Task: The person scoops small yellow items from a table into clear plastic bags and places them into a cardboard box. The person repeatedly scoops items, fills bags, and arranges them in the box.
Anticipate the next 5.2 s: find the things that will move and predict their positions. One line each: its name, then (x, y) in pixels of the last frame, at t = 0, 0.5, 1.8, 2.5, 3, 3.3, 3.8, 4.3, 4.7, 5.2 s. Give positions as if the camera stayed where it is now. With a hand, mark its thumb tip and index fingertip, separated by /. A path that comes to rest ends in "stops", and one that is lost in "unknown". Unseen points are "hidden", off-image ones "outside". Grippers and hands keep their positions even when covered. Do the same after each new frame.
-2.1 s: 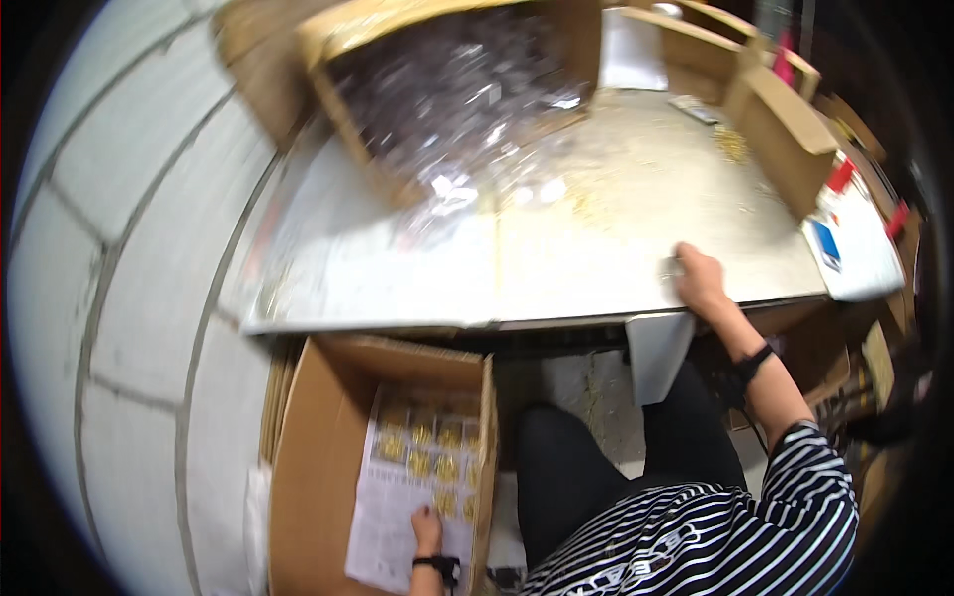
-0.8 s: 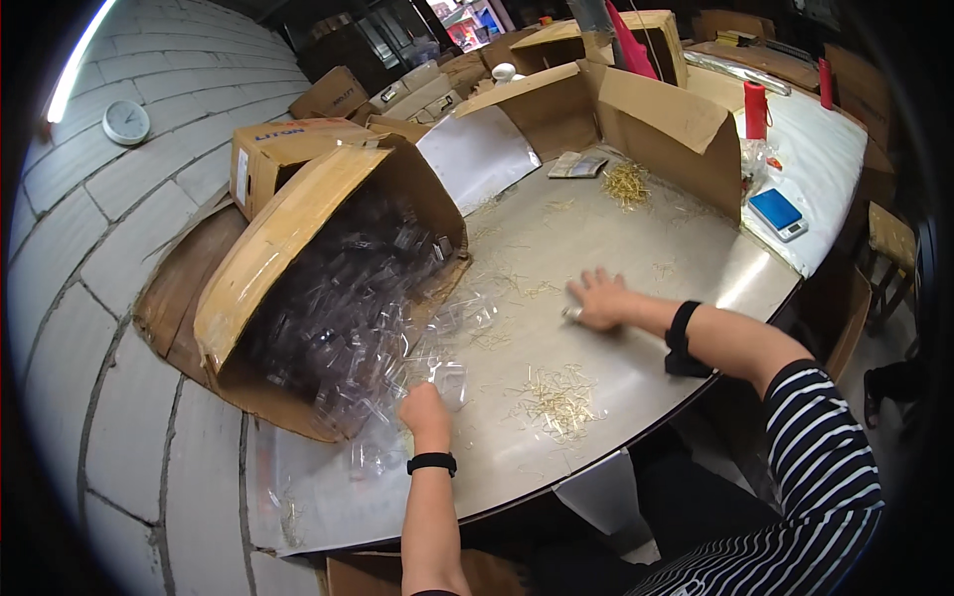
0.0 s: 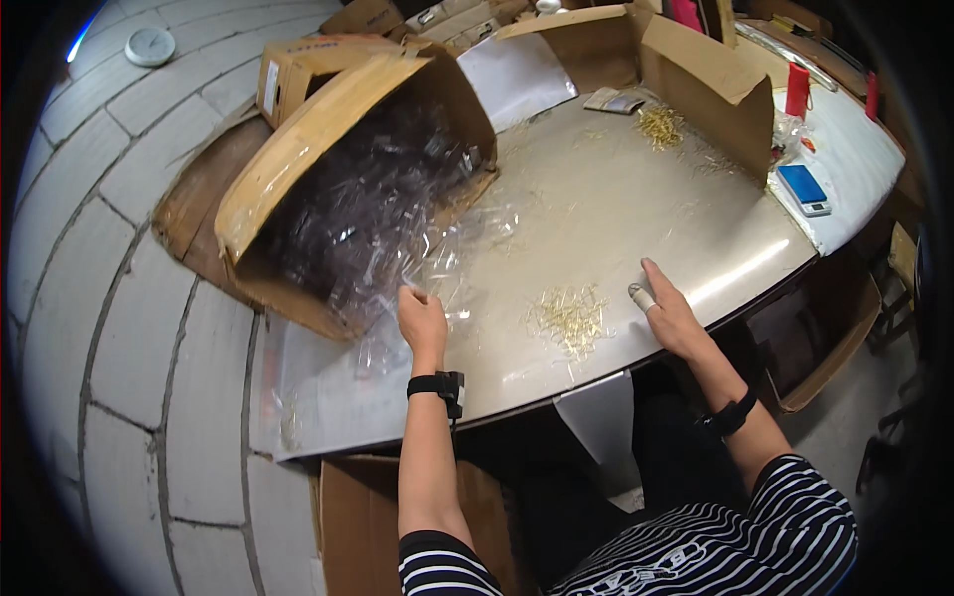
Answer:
small clear plastic box: (440, 304) (552, 480) (612, 476) (594, 465) (555, 490) (566, 480) (597, 472) (624, 463) (616, 483) (606, 469)
loose pile of gold pins: (569, 319) (563, 334) (611, 479) (602, 467) (558, 488) (567, 479) (595, 472) (622, 464) (613, 484) (607, 473)
left hand: (431, 301)/(423, 295) (520, 475)/(534, 466) (587, 466)/(609, 462) (581, 456)/(591, 447) (531, 479)/(550, 471) (542, 477)/(559, 471) (573, 467)/(588, 461) (598, 439)/(614, 431) (589, 464)/(612, 464) (585, 461)/(598, 447)
right hand: (625, 295)/(640, 260) (547, 323)/(535, 299) (644, 481)/(631, 458) (634, 462)/(622, 448) (698, 201)/(706, 175) (613, 300)/(618, 262) (584, 327)/(586, 288) (607, 424)/(586, 408) (661, 446)/(648, 432) (614, 444)/(601, 434)

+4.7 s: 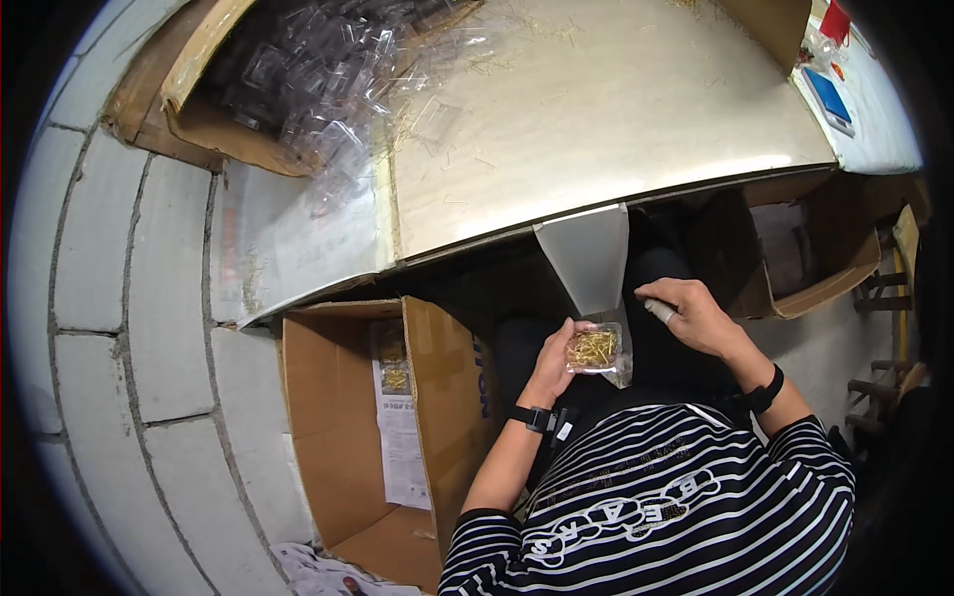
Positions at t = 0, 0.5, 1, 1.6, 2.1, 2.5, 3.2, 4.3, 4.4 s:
small clear plastic box: (595, 347) (590, 331) (577, 323) (573, 322) (585, 323) (575, 317) (579, 318) (560, 308) (561, 307)
loose pile of gold pins: (593, 347) (590, 331) (575, 323) (571, 322) (583, 323) (573, 317) (578, 318) (560, 308) (561, 307)
left hand: (568, 320)/(594, 324) (566, 313)/(581, 299) (551, 312)/(560, 298) (542, 312)/(555, 300) (554, 308)/(570, 298) (543, 307)/(561, 294) (553, 306)/(565, 294) (539, 305)/(541, 292) (542, 304)/(542, 291)
right hand: (652, 309)/(639, 290) (599, 296)/(584, 284) (601, 294)/(588, 291) (598, 302)/(598, 307) (600, 305)/(605, 296) (608, 296)/(608, 298) (596, 309)/(604, 308) (592, 303)/(596, 311) (594, 300)/(597, 307)

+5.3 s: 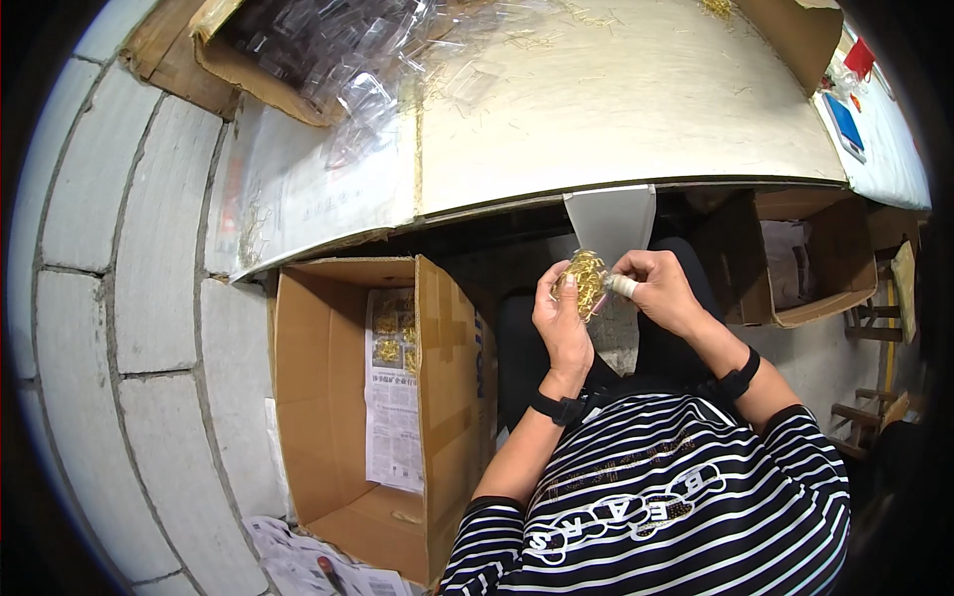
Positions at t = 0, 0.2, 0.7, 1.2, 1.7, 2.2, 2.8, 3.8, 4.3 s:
small clear plastic box: (586, 283) (588, 285) (580, 279) (589, 301) (578, 306) (557, 294) (557, 299) (385, 340) (403, 385)
loose pile of gold pins: (586, 283) (588, 283) (581, 280) (590, 302) (577, 312) (552, 295) (554, 307) (375, 346) (397, 388)
left hand: (567, 279)/(567, 266) (565, 277)/(575, 266) (541, 279)/(565, 265) (562, 278)/(588, 272) (555, 282)/(570, 271) (510, 286)/(545, 271) (554, 318)/(550, 274) (337, 351)/(358, 333) (382, 391)/(385, 384)
right hand: (611, 282)/(615, 283) (604, 295)/(605, 278) (604, 324)/(594, 310) (605, 292)/(598, 275) (601, 333)/(579, 286) (584, 351)/(551, 314) (586, 330)/(557, 298) (614, 264)/(589, 239) (626, 249)/(591, 228)

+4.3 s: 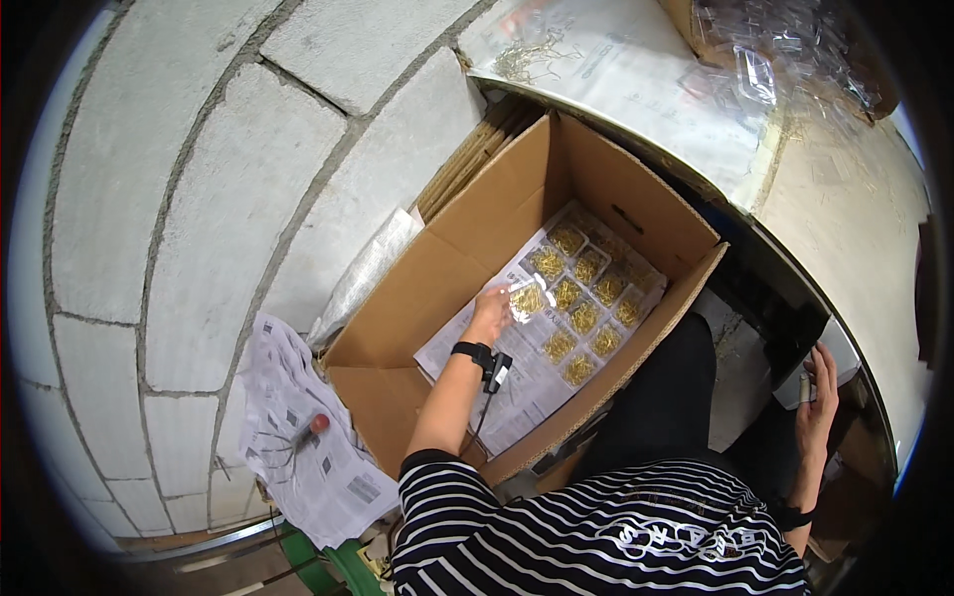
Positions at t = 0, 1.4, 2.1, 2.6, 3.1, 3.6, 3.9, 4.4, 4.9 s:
small clear plastic box: (526, 299) hidden hidden (564, 268) stops
small clear plastic box: hidden (782, 180) (819, 308) (787, 298) (646, 434) (677, 375) (711, 394) stops
scattered gold pins: hidden (858, 160) (869, 263) (846, 285) (841, 282) (826, 283) (815, 315) (763, 408) (775, 420)
left hand: (510, 290)/(517, 286) (660, 179)/(654, 173) (876, 306)/(875, 273) (837, 299)/(846, 270) (705, 424)/(709, 421) (723, 363)/(723, 375) (762, 360)/(766, 381) (756, 372)/(762, 390) (751, 377)/(754, 391)
right hand: (812, 382)/(814, 347) (856, 162)/(858, 140) (899, 260)/(900, 244) (850, 251)/(855, 219) (857, 272)/(872, 249) (850, 249)/(854, 224) (825, 276)/(831, 243) (835, 339)/(845, 309) (789, 432)/(794, 407)

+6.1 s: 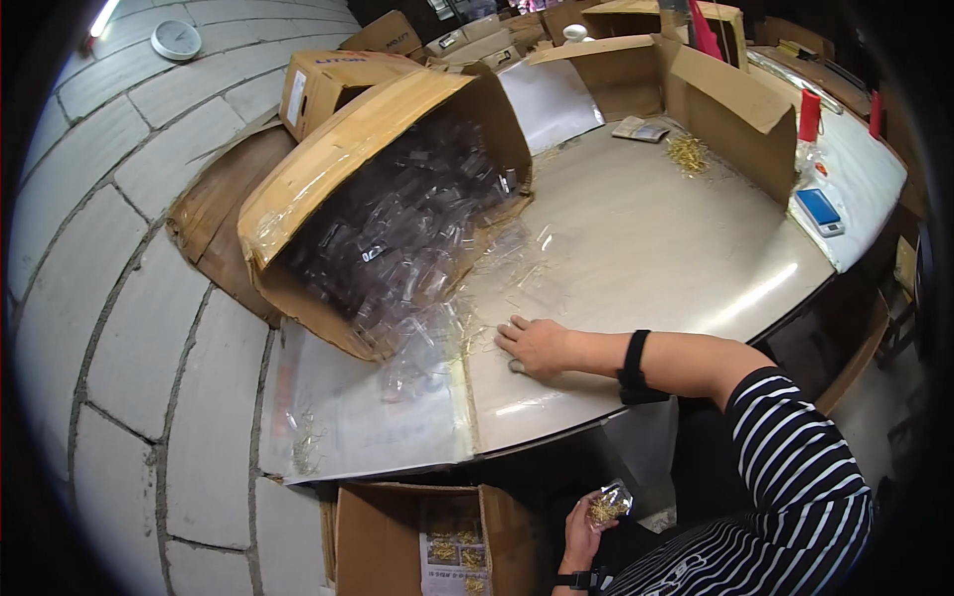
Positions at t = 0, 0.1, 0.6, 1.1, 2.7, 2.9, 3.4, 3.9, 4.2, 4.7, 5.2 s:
small clear plastic box: (608, 505) (614, 502) (622, 507) (630, 497) (633, 500) (631, 496) (615, 501) (612, 503) (616, 504) (602, 510) (579, 522)
scattered gold pins: (605, 510) (611, 505) (619, 508) (628, 499) (628, 509) (627, 509) (610, 502) (611, 506) (614, 507) (601, 510) (578, 524)
left hand: (584, 499)/(601, 492) (592, 494)/(611, 487) (597, 499)/(615, 492) (602, 493)/(619, 486) (612, 490)/(622, 479) (611, 487)/(618, 477) (588, 491)/(603, 478) (616, 523)/(598, 492) (617, 517)/(604, 491) (580, 509)/(590, 494) (557, 526)/(566, 513)
right hand: (514, 364)/(500, 334) (562, 366)/(540, 344) (525, 390)/(507, 368) (591, 330)/(569, 315) (648, 521)/(629, 494) (644, 522)/(625, 493) (641, 507)/(623, 498) (640, 479)/(636, 476) (641, 486)/(639, 477) (608, 460)/(606, 448) (489, 348)/(471, 342)

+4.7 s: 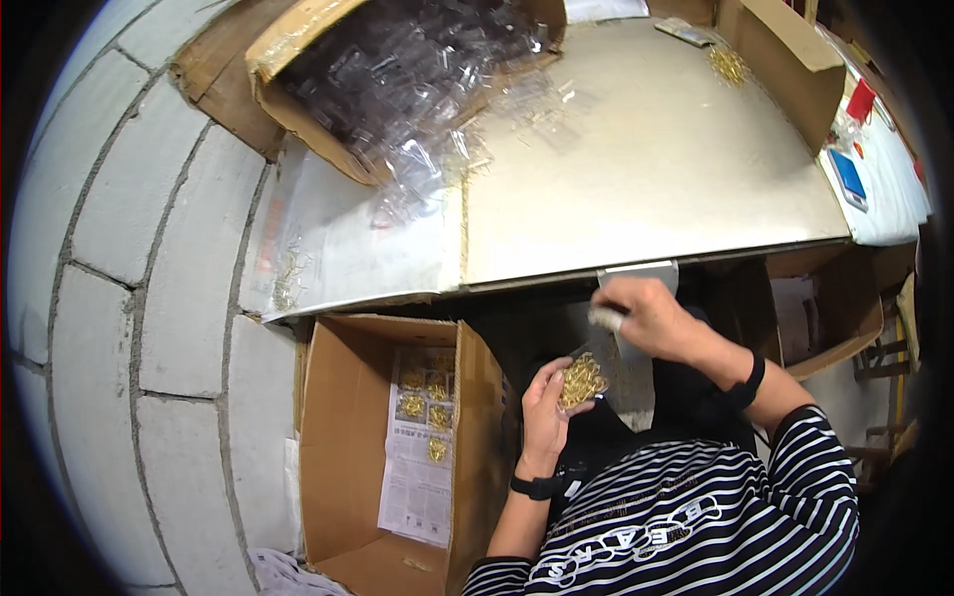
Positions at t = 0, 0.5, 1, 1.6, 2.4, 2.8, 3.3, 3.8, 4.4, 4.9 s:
small clear plastic box: (580, 381) (553, 393) (601, 382) (624, 379) (571, 378) (345, 406) (417, 434) hidden hidden hidden
scattered gold pins: (578, 381) (552, 395) (601, 382) (624, 379) (569, 378) (345, 406) (417, 434) hidden hidden hidden
tangled clump of gold pins: (729, 64) (729, 64) (729, 64) (729, 64) (729, 64) (729, 64) (729, 64) (729, 64) (704, 77) (632, 150)
left hand: (558, 374)/(570, 360) (530, 392)/(541, 380) (577, 363)/(597, 363) (597, 353)/(618, 355) (546, 364)/(560, 357) (308, 408)/(331, 392) (416, 446)/(416, 443) (415, 400)/(404, 397) (350, 388)/(344, 382) (492, 230)/(497, 225)
right hand: (598, 318)/(597, 306) (490, 187)/(472, 179) (661, 243)/(628, 222) (665, 329)/(644, 297) (645, 365)/(633, 340) (669, 353)/(639, 336) (638, 380)/(619, 365) (640, 301)/(619, 285) (701, 97)/(703, 90) (648, 128)/(647, 115)

